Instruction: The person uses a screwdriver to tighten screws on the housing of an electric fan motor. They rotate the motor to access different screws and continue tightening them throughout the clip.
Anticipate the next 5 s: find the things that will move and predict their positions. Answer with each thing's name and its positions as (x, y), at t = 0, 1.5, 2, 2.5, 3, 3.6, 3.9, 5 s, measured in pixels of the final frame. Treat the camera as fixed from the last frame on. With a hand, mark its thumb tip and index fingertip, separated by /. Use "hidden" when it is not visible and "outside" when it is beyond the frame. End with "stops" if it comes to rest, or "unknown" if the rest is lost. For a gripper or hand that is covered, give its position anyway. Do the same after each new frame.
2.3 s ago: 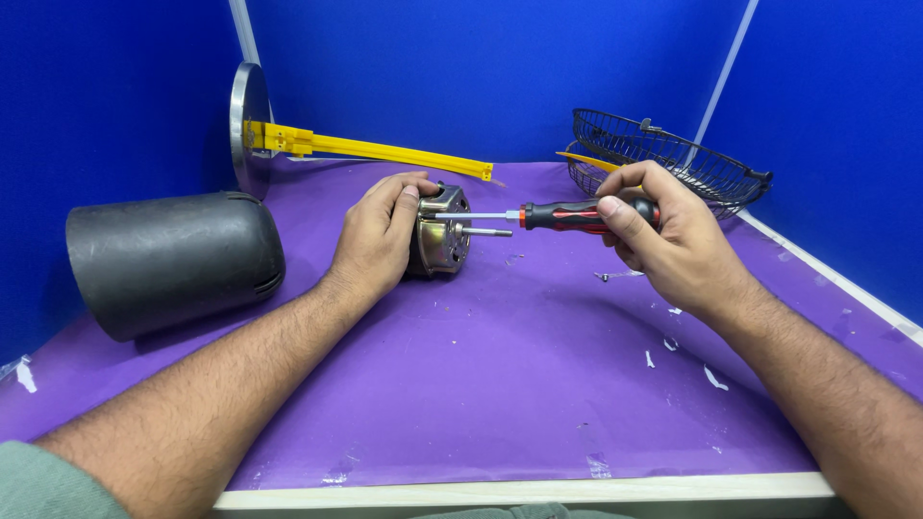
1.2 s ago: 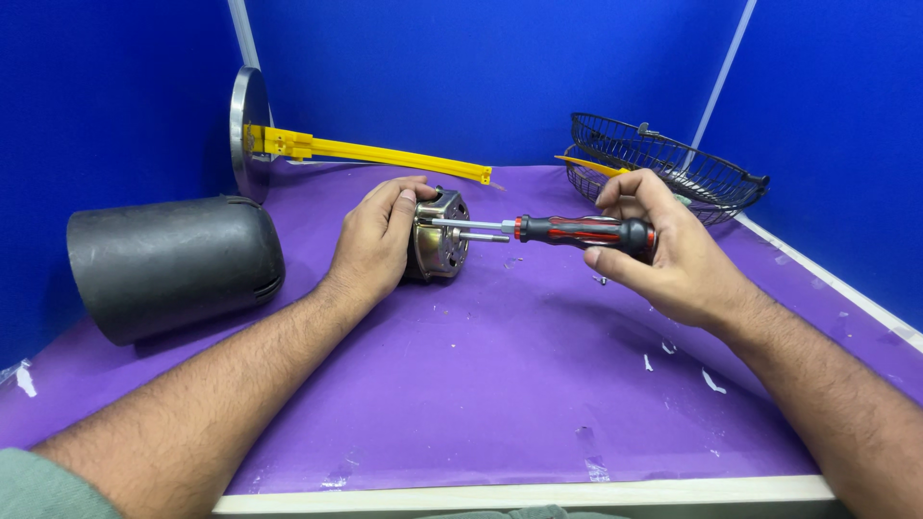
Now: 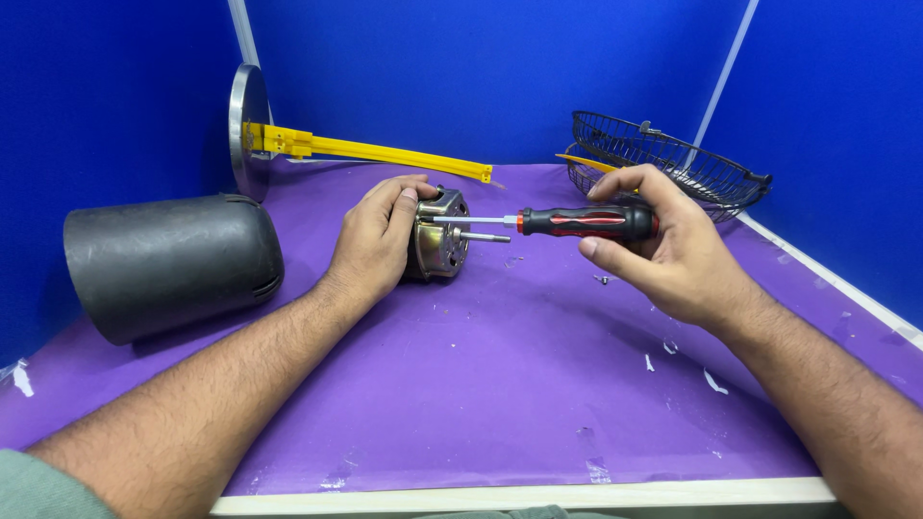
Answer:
right hand: (591, 245)/(596, 200) (597, 228)/(601, 203) (589, 267)/(591, 228) (590, 227)/(587, 223) (591, 235)/(594, 211) (587, 257)/(588, 217) (593, 226)/(584, 209) (585, 261)/(594, 218)

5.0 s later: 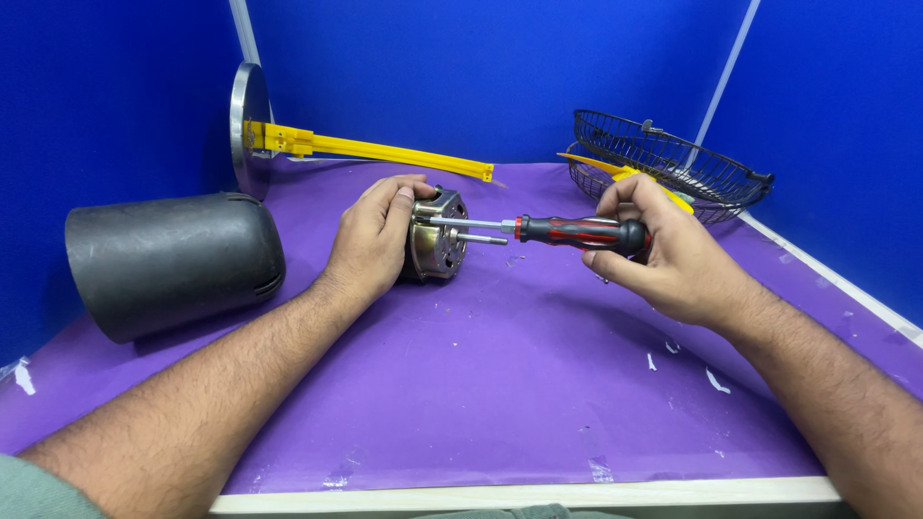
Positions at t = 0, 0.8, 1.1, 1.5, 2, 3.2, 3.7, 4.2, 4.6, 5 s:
right hand: (586, 260)/(595, 217) (586, 251)/(595, 225) (590, 243)/(589, 219) (588, 247)/(599, 230) (587, 255)/(596, 219) (594, 243)/(602, 201) (589, 247)/(594, 222) (590, 237)/(598, 216) stops

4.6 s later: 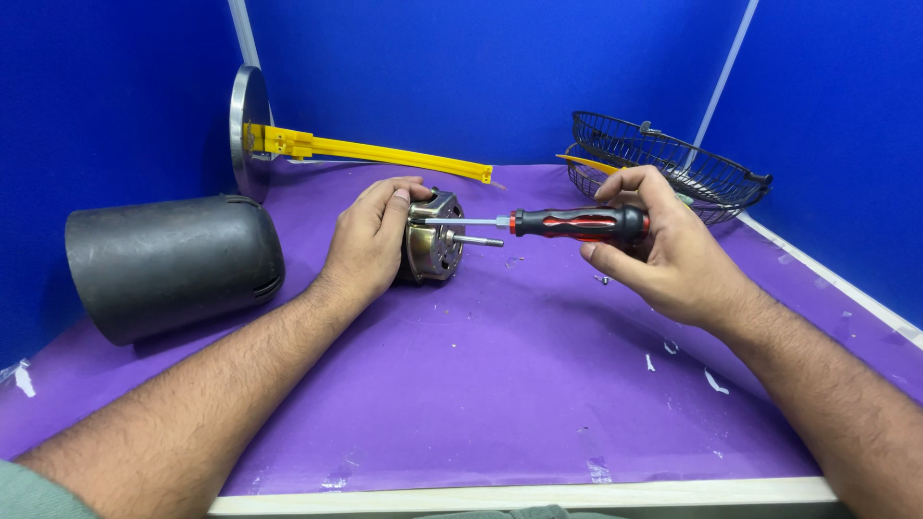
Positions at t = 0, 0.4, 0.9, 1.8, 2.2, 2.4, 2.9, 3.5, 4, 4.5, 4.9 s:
left hand: (399, 191)/(422, 196) (398, 192)/(421, 195) (399, 191)/(422, 195) (398, 192)/(422, 195) (397, 191)/(421, 197) (399, 192)/(421, 195) (381, 194)/(406, 176) (384, 193)/(401, 187) (399, 198)/(402, 189) (399, 197)/(410, 187) (396, 196)/(411, 188)
right hand: (587, 248)/(599, 204) (586, 241)/(591, 224) (582, 244)/(594, 229) (585, 234)/(596, 251) (580, 249)/(590, 215) (580, 249)/(589, 216) (585, 234)/(579, 234) (580, 255)/(591, 221) (577, 262)/(588, 225) (578, 268)/(589, 214) (578, 251)/(588, 231)

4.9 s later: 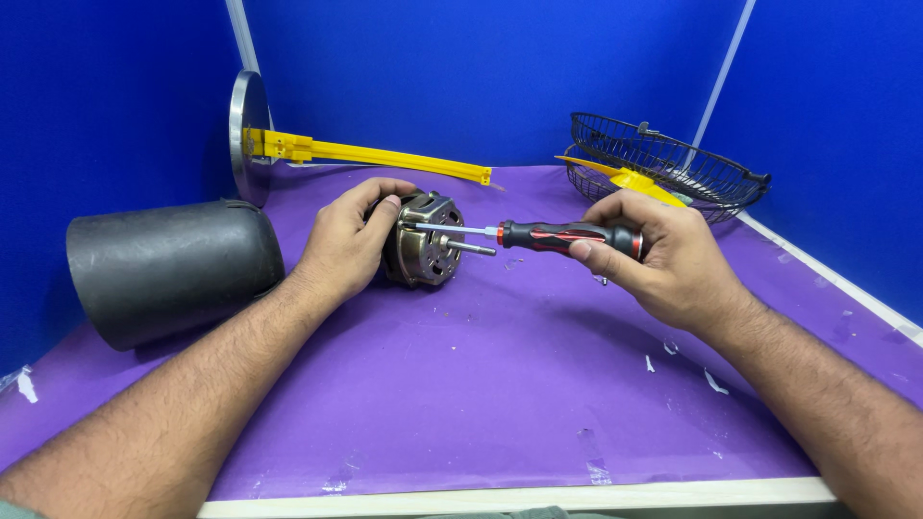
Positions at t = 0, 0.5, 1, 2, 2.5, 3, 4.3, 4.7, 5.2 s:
right hand: (577, 252)/(586, 232) (579, 240)/(575, 231) (581, 245)/(595, 218) (575, 259)/(587, 217) (580, 266)/(591, 216) (582, 247)/(579, 220) (576, 256)/(584, 228) (575, 277)/(581, 228) (579, 254)/(583, 221)

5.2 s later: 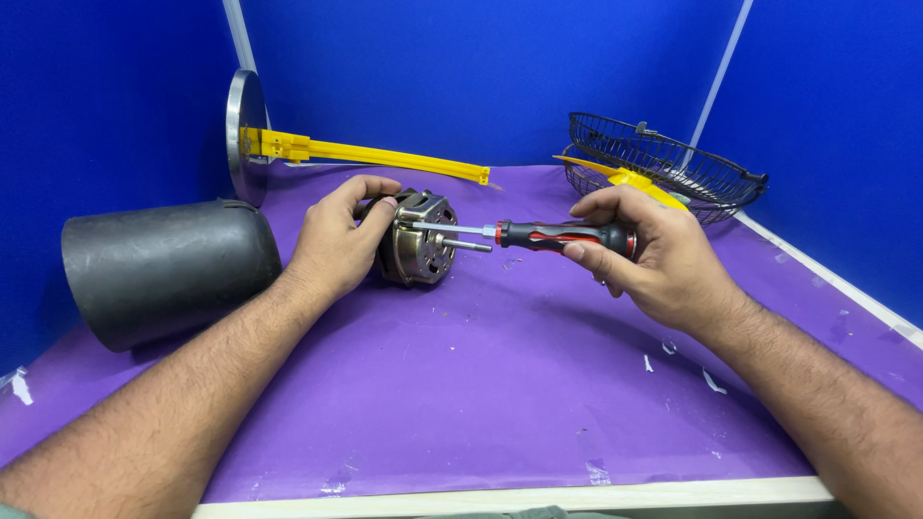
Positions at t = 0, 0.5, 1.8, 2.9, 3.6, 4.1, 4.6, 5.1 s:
red and black screwdriver: (534, 236) (534, 236) (532, 261) (562, 220) (561, 214) (558, 214) (563, 209) (544, 224)
right hand: (575, 253)/(579, 220) (571, 266)/(579, 220) (573, 269)/(565, 237) (610, 211)/(610, 195) (606, 214)/(608, 190) (601, 220)/(607, 189) (617, 211)/(619, 187) (587, 238)/(590, 201)

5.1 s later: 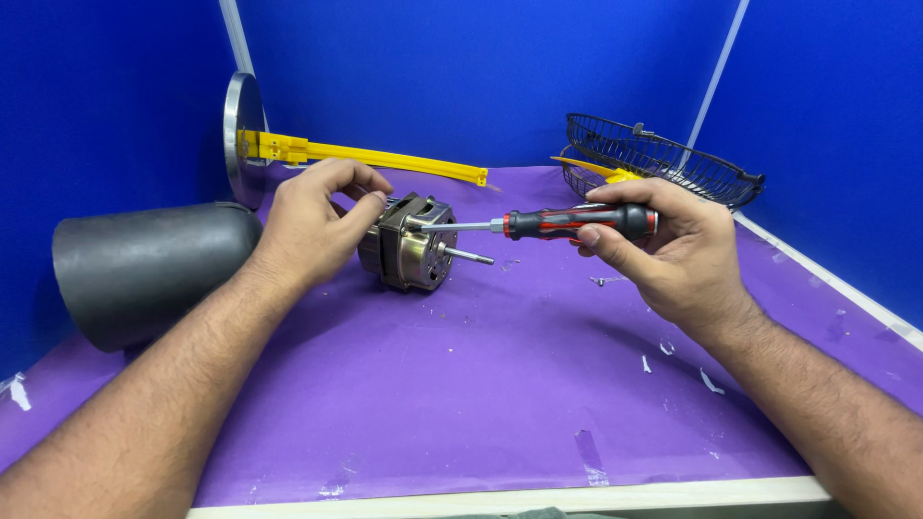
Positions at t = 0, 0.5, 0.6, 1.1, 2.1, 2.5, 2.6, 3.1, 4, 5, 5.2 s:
red and black screwdriver: (545, 223) (545, 223) (544, 224) (543, 243) (544, 240) (543, 245) (542, 243) stops
left hand: (375, 199)/(377, 190) (371, 231)/(372, 219) (372, 232)/(373, 220) (374, 232)/(374, 220) stops
right hand: (588, 238)/(591, 201) (587, 238)/(590, 200) (586, 241)/(591, 202) (573, 257)/(577, 233) (576, 270)/(584, 223) (571, 266)/(578, 223) (576, 272)/(585, 223) (578, 255)/(580, 203) (575, 249)/(570, 221) (578, 260)/(586, 213) (573, 259)/(591, 225)

